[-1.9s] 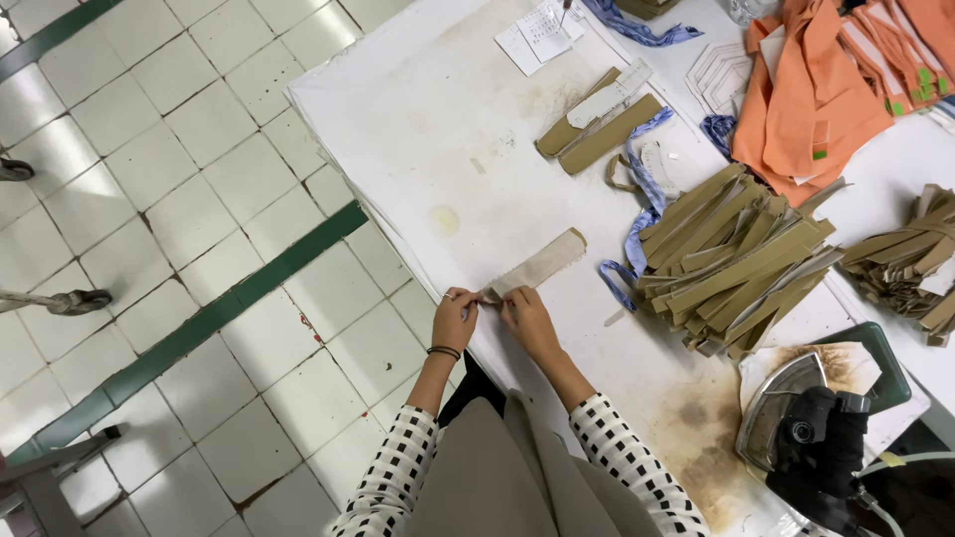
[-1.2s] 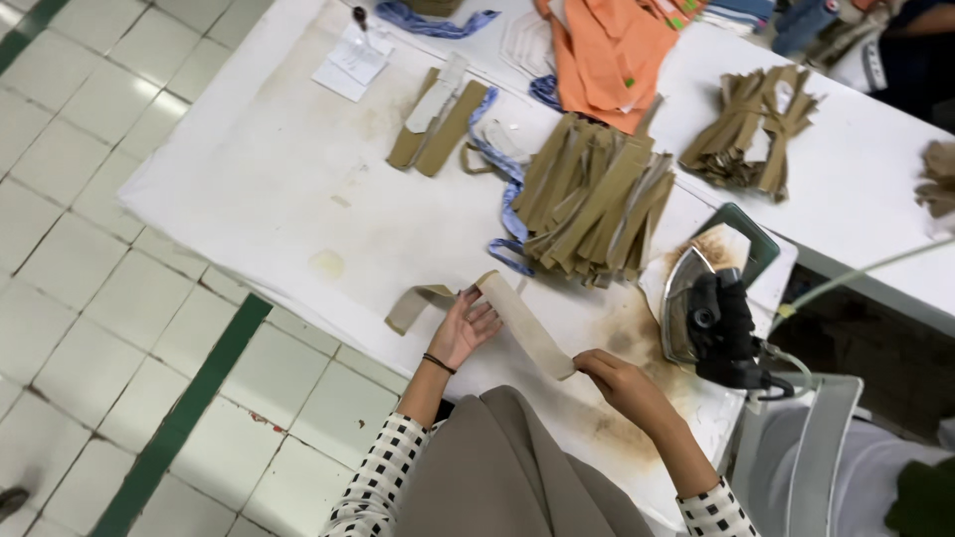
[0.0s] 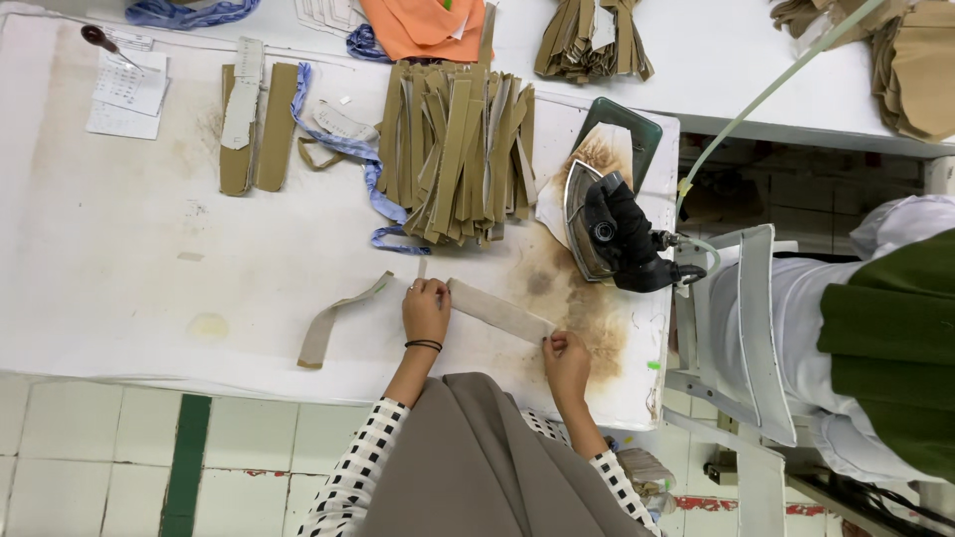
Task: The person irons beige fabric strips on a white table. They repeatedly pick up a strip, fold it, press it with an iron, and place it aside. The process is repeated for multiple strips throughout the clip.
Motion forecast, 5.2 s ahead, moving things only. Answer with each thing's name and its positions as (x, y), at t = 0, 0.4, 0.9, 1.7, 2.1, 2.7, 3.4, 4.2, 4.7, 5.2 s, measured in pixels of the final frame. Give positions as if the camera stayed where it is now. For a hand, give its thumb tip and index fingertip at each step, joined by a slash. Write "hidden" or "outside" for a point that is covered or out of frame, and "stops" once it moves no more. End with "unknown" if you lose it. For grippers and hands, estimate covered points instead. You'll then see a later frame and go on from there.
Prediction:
beige fabric strip: (501, 313) (500, 315) (501, 316) (503, 314) (502, 315) (503, 316) (505, 313) (502, 317) (491, 323) (479, 319)
left hand: (442, 294)/(443, 291) (452, 305)/(445, 300) (445, 292)/(444, 289) (447, 291)/(447, 290) (447, 291)/(446, 290) (445, 290)/(444, 290) (447, 283)/(443, 285) (464, 297)/(464, 277) (455, 307)/(457, 302) (440, 322)/(431, 301)
right hand: (547, 341)/(552, 340) (549, 342)/(555, 334) (551, 350)/(559, 336) (554, 347)/(562, 341) (554, 349)/(555, 338) (553, 346)/(554, 336) (551, 348)/(555, 337) (543, 332)/(549, 317) (534, 332)/(533, 326) (527, 309)/(525, 303)

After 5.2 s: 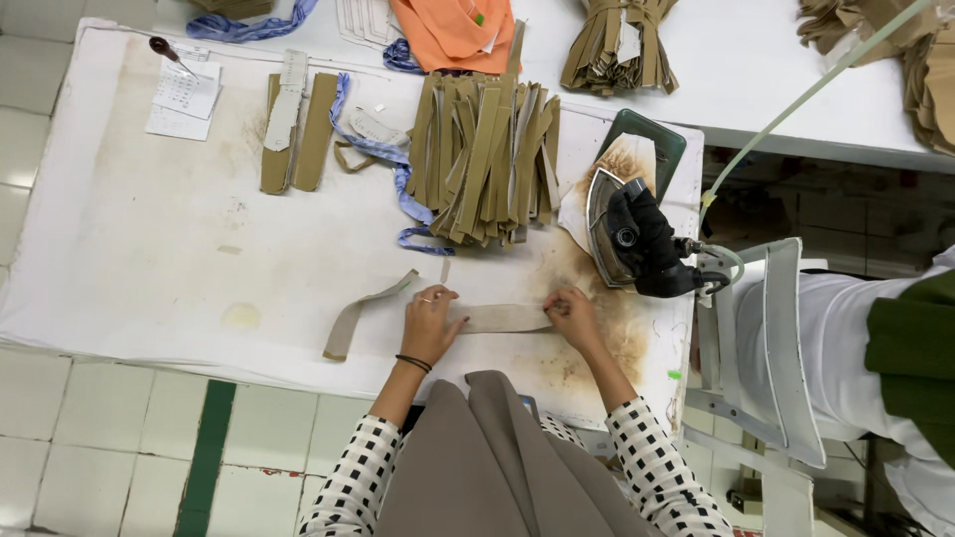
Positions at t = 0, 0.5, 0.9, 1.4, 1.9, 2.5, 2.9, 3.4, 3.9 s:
left hand: (463, 318)/(455, 297) (504, 323)/(505, 321) (469, 323)/(472, 319) (437, 315)/(431, 320) (437, 312)/(431, 319) (437, 313)/(430, 319) (436, 311)/(429, 317) (459, 328)/(459, 307) (485, 334)/(487, 305)
right hand: (549, 310)/(547, 304) (532, 324)/(545, 300) (527, 327)/(521, 321) (546, 316)/(553, 318) (551, 311)/(559, 315) (550, 311)/(562, 315) (548, 310)/(561, 313) (548, 314)/(543, 308) (521, 333)/(521, 309)

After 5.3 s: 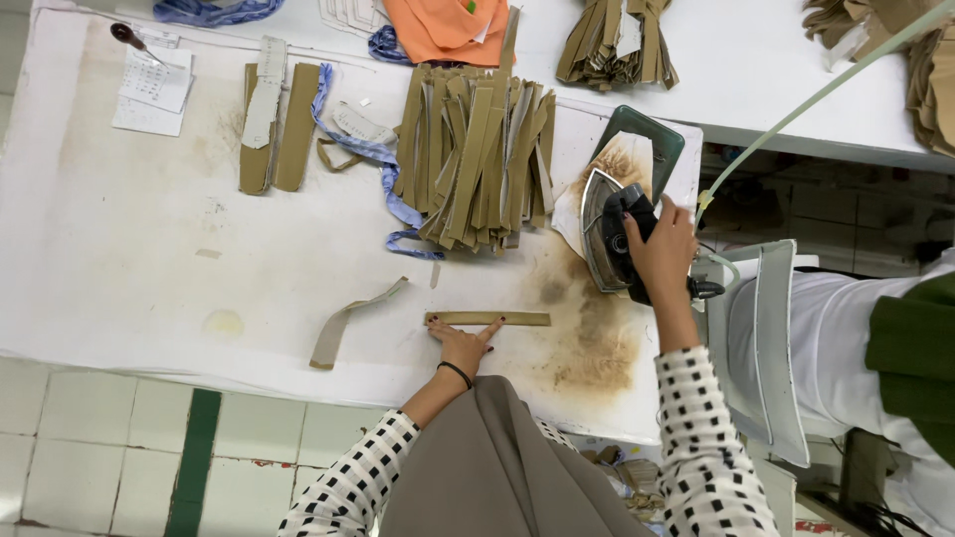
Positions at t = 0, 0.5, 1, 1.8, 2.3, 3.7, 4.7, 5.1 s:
steam iron with black handle: (627, 239) (638, 252) (580, 353) (558, 350) (529, 341) (464, 338) (566, 359) (510, 345)
beige fabric strip: (488, 318) (489, 320) (486, 319) (474, 321) (453, 326) hidden (471, 333) (431, 328)
left hand: (488, 348)/(498, 319) (489, 349)/(499, 321) (489, 346)/(500, 319) (441, 341)/(446, 325) (431, 321)/(431, 322) (345, 313)/(339, 316) (421, 327)/(420, 324) (382, 334)/(381, 331)
right hand: (627, 219)/(664, 197) (653, 216)/(664, 239) (568, 352)/(590, 335) (540, 365)/(552, 339) (513, 356)/(526, 329) (436, 357)/(448, 325) (544, 367)/(563, 342) (492, 361)/(506, 332)

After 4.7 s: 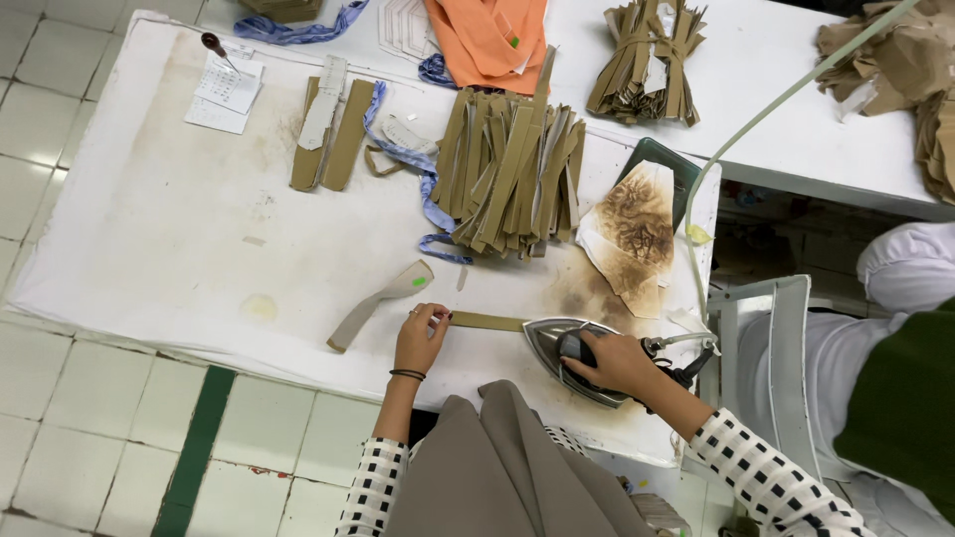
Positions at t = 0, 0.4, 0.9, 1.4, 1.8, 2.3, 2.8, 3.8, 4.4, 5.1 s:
steam iron with black handle: (585, 359) (533, 342) (521, 335) (645, 379) (649, 275) (639, 254) stops
beige fabric strip: (498, 322) (460, 314) (460, 314) (520, 319) (515, 321) (507, 320) (536, 326) (534, 314) (569, 362) (556, 355)
left hand: (448, 318)/(447, 316) (411, 321)/(411, 318) (401, 320)/(400, 318) (463, 312)/(464, 308) (455, 319)/(456, 307) (450, 320)/(446, 314) (445, 332)/(444, 333) (367, 361)/(369, 355) (536, 357)/(544, 329) (509, 346)/(500, 342)
right hand: (565, 363)/(584, 343) (515, 352)/(529, 328) (500, 343)/(516, 319) (637, 358)/(662, 354) (650, 241)/(673, 252) (523, 293)/(525, 279) (455, 326)/(454, 326) (584, 309)/(580, 305) (604, 367)/(606, 353) (595, 367)/(601, 372)

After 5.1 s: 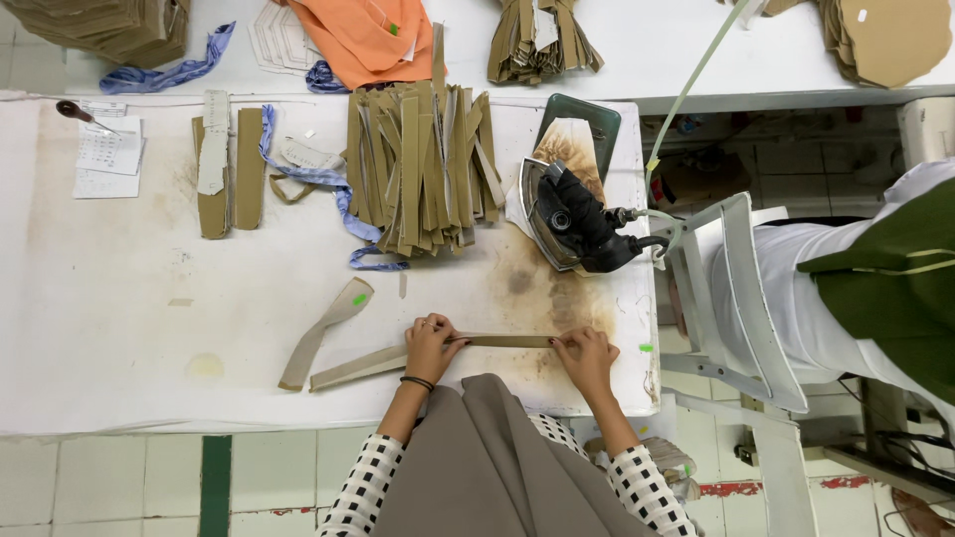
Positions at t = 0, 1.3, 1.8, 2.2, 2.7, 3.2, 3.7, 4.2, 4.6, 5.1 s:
beige fabric strip: (507, 340) (446, 325) (459, 399) (414, 353) (435, 152) hidden hidden hidden hidden hidden
beige fabric strip: (366, 365) (366, 365) (366, 365) (366, 365) (370, 368) (433, 349) (429, 350) (428, 348) (434, 349) (439, 340)
left hand: (465, 341)/(455, 339) (426, 351)/(423, 336) (436, 400)/(451, 397) (400, 373)/(412, 372) (387, 391)/(382, 367) (425, 355)/(426, 355) (383, 359)/(376, 365) (372, 360)/(362, 357) (406, 359)/(400, 348) (404, 348)/(407, 348)
right hand: (551, 340)/(559, 343) (468, 332)/(466, 332) (481, 388)/(479, 388) (442, 358)/(439, 351) (420, 149)/(439, 128) (458, 353)/(456, 352) (477, 345)/(485, 342) (483, 340)/(490, 332) (463, 349)/(462, 341) (475, 337)/(473, 341)

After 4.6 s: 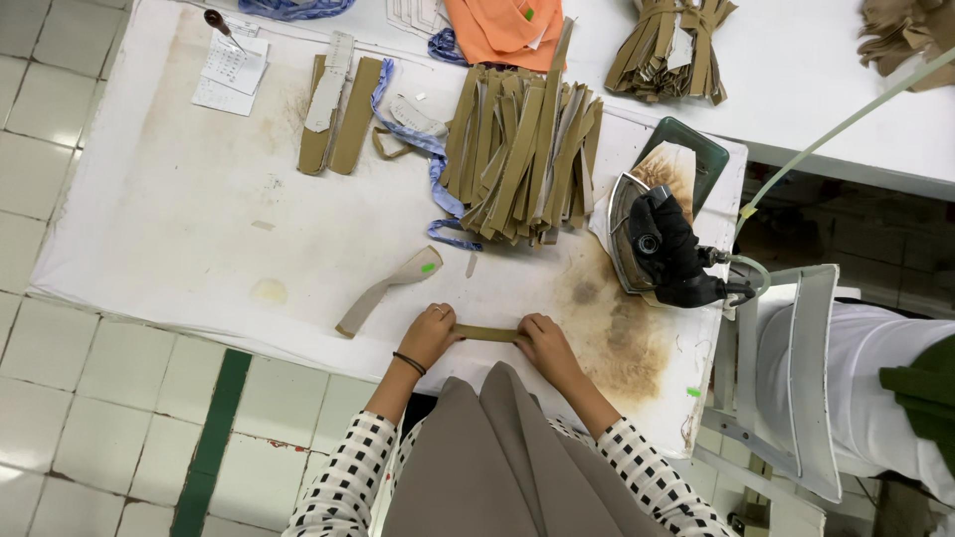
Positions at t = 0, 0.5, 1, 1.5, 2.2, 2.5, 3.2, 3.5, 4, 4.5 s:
beige fabric strip: (486, 333) (497, 326) (493, 329) (500, 328) (496, 328) (490, 330) (481, 330) (481, 330) (501, 336) (510, 326)
left hand: (456, 335)/(453, 323) (460, 324)/(463, 325) (440, 337)/(446, 328) (506, 349)/(510, 318) (454, 331)/(452, 301) (438, 324)/(445, 299) (444, 340)/(443, 325) (451, 327)/(456, 321) (482, 338)/(473, 326) (453, 331)/(451, 332)
right hand: (517, 341)/(518, 332) (532, 333)/(530, 336) (541, 348)/(537, 341) (527, 345)/(523, 328) (524, 366)/(539, 328) (524, 367)/(538, 329) (514, 345)/(515, 326) (509, 326)/(504, 320) (529, 346)/(530, 339) (562, 338)/(564, 336)

